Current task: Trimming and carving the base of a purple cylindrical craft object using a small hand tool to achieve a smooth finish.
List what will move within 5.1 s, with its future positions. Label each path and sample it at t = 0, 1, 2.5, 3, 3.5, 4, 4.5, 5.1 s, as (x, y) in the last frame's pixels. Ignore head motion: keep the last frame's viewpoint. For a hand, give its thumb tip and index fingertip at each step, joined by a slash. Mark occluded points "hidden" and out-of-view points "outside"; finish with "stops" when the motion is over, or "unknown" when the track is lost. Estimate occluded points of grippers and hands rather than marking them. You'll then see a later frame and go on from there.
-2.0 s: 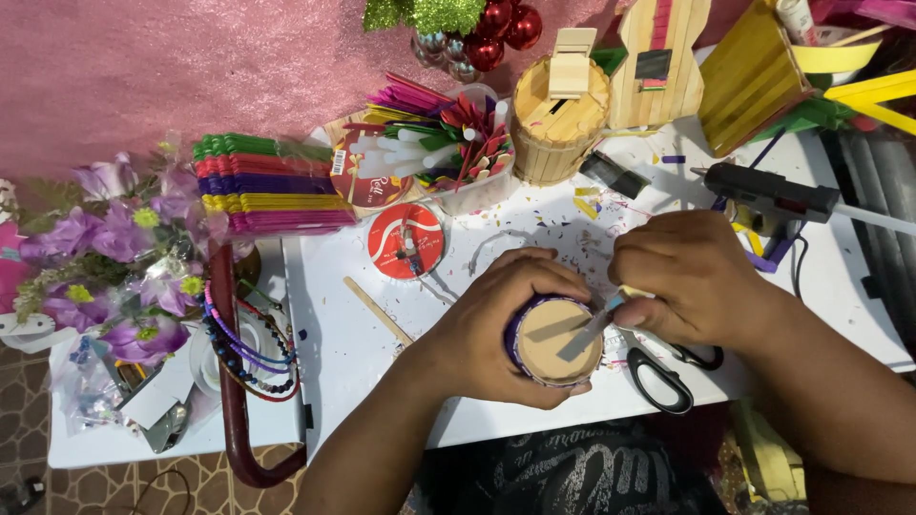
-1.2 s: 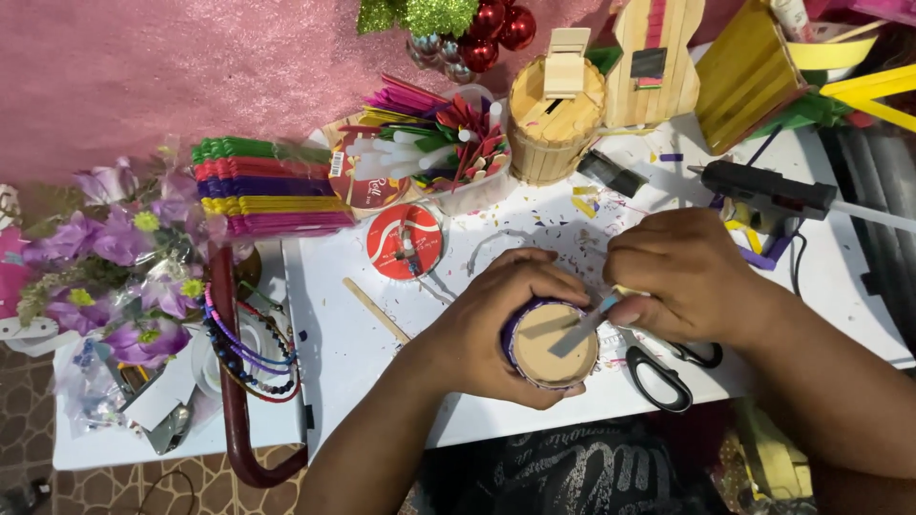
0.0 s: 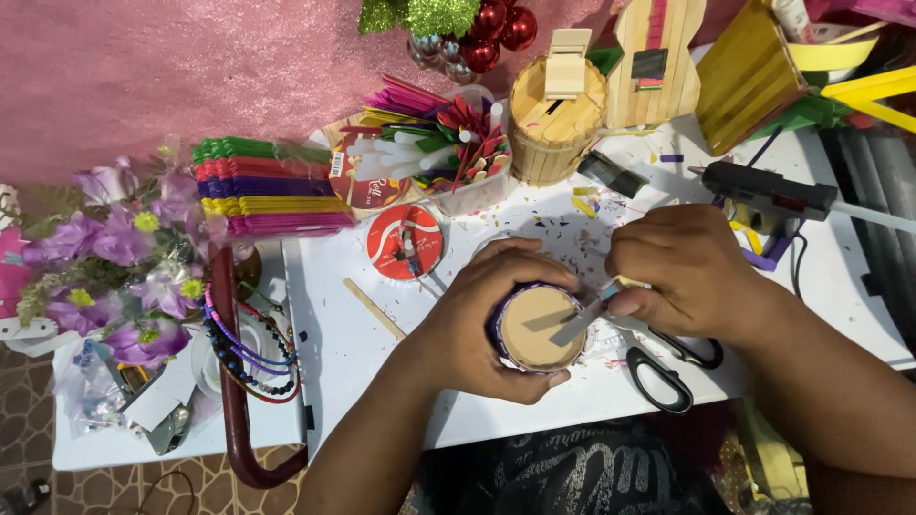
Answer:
purple craft-stick cylinder: (537, 328) (551, 339) (544, 340) (546, 337) (549, 348) (551, 352) (547, 353) (551, 362)
small blade knife with yellowish handle: (604, 295) (607, 313) (607, 309) (605, 311) (611, 315) (610, 319) (612, 303) (609, 319)
left hand: (560, 376)/(567, 283) (579, 397)/(581, 295) (567, 421)/(567, 293) (585, 385)/(578, 294) (584, 398)/(582, 306) (578, 404)/(585, 311) (575, 411)/(582, 310) (575, 416)/(586, 321)
right hand: (621, 306)/(636, 278) (623, 327)/(640, 291) (621, 320)/(642, 287) (617, 329)/(637, 290) (626, 334)/(646, 295) (623, 337)/(638, 300) (624, 319)/(642, 285) (622, 332)/(639, 296)

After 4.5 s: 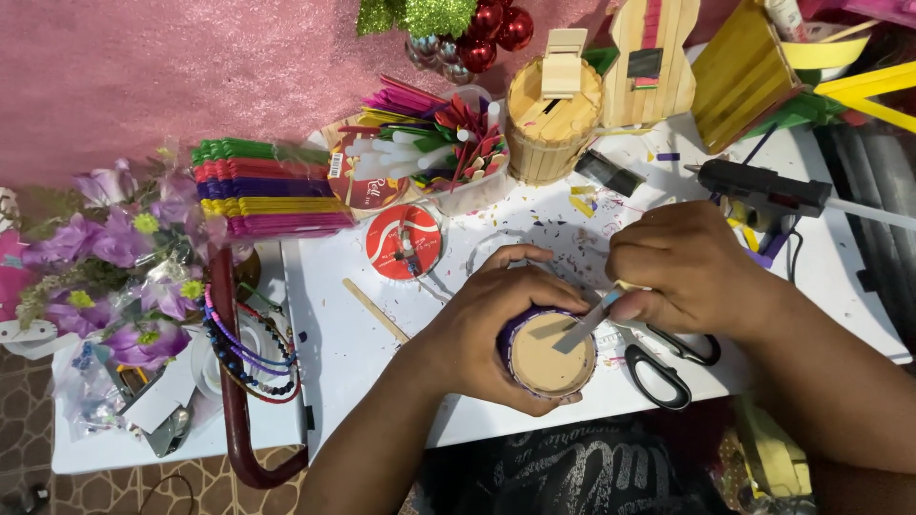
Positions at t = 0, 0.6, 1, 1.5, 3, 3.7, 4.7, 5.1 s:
purple craft-stick cylinder: (545, 351) (549, 359) (551, 360) (541, 326) (536, 292) (542, 296) (550, 308) (543, 303)
small blade knife with yellowish handle: (608, 300) (606, 316) (608, 316) (605, 298) (642, 341) (653, 353) (613, 295) (600, 293)
left hand: (573, 408)/(579, 307) (574, 413)/(583, 318) (567, 416)/(585, 320) (570, 378)/(575, 283) (574, 335)/(545, 241) (579, 345)/(552, 244) (573, 347)/(565, 255) (594, 354)/(552, 253)
right hand: (621, 315)/(639, 282) (619, 328)/(636, 293) (617, 337)/(635, 300) (618, 312)/(635, 280) (609, 348)/(572, 266) (609, 354)/(578, 289) (634, 307)/(612, 273) (609, 309)/(609, 274)

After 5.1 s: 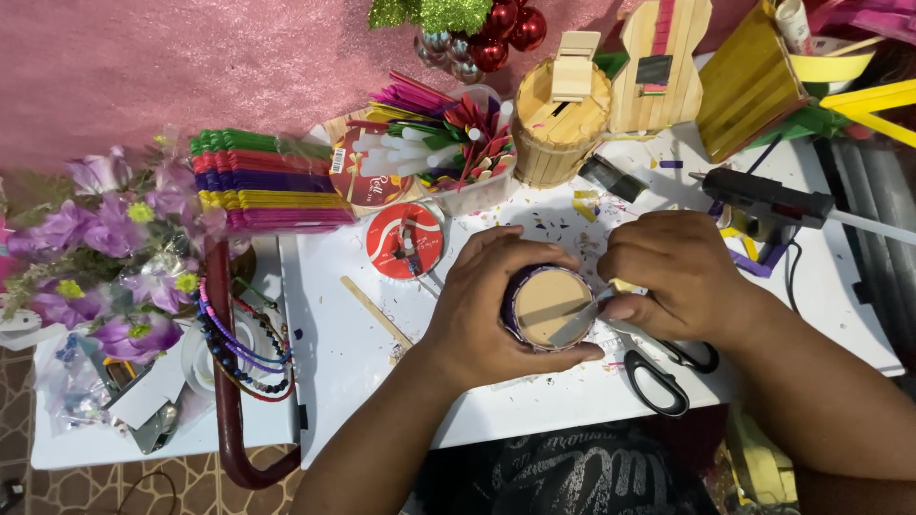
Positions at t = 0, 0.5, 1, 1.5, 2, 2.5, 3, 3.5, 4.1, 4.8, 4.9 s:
purple craft-stick cylinder: (547, 306) (545, 301) (550, 315) (546, 330) (539, 333) (541, 331) (554, 338) (549, 336) (548, 343) (545, 318) (544, 316)
small blade knife with yellowish handle: (604, 298) (600, 305) (602, 308) (608, 320) (614, 303) (607, 310) (610, 315) (611, 305) (611, 272) (671, 346) (668, 349)
left hand: (597, 358)/(558, 256) (596, 343)/(553, 243) (589, 346)/(562, 261) (587, 368)/(566, 277) (586, 374)/(565, 283) (584, 371)/(566, 282) (589, 379)/(588, 294) (585, 390)/(565, 293) (578, 399)/(561, 300) (575, 344)/(543, 250) (577, 340)/(537, 249)
right hand: (614, 314)/(612, 279) (613, 317)/(604, 281) (618, 324)/(616, 285) (623, 336)/(625, 292) (636, 315)/(630, 284) (619, 328)/(631, 286) (622, 332)/(636, 294) (623, 324)/(650, 287) (630, 286)/(639, 272) (590, 327)/(589, 276) (593, 323)/(590, 279)

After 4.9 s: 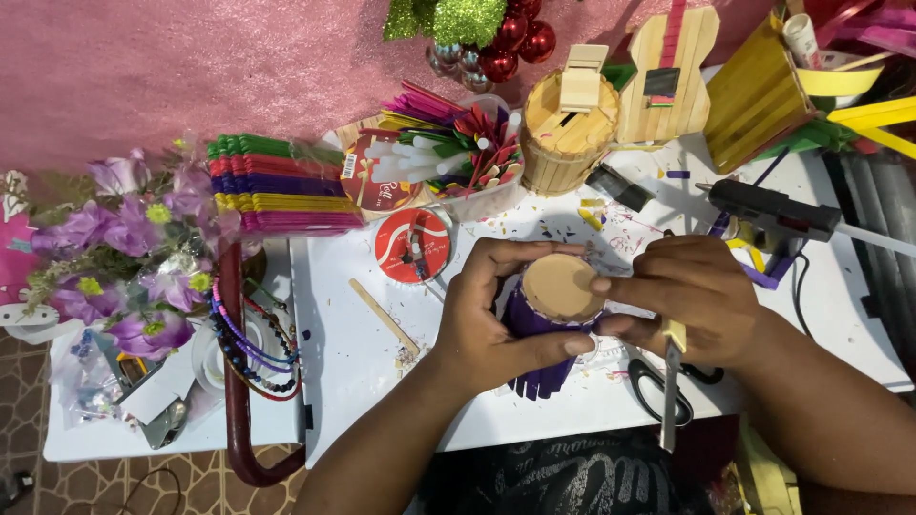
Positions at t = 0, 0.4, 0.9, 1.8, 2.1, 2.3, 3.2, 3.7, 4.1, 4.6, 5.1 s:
purple craft-stick cylinder: (550, 322) (564, 329) (587, 373) (597, 343) (602, 352) (576, 330) (433, 236) (492, 279) (494, 277) (505, 257) (510, 252)
small blade knife with yellowish handle: (673, 358) (683, 347) (694, 280) (732, 312) (711, 298) (648, 297) (560, 319) (565, 358) (550, 383) (558, 390) (560, 391)
left hand: (582, 347)/(544, 256) (548, 304)/(551, 275) (566, 329)/(568, 295) (579, 361)/(581, 341) (552, 322)/(560, 293) (521, 247)/(534, 224) (482, 293)/(393, 197) (544, 296)/(490, 211) (526, 297)/(483, 221) (524, 295)/(462, 214) (529, 306)/(466, 219)
right hand: (599, 331)/(596, 287) (622, 323)/(619, 293) (644, 286)/(623, 281) (640, 320)/(617, 285) (636, 285)/(619, 260) (604, 321)/(573, 240) (556, 314)/(533, 307) (558, 352)/(543, 337) (547, 373)/(518, 360) (562, 384)/(526, 383) (568, 391)/(529, 385)

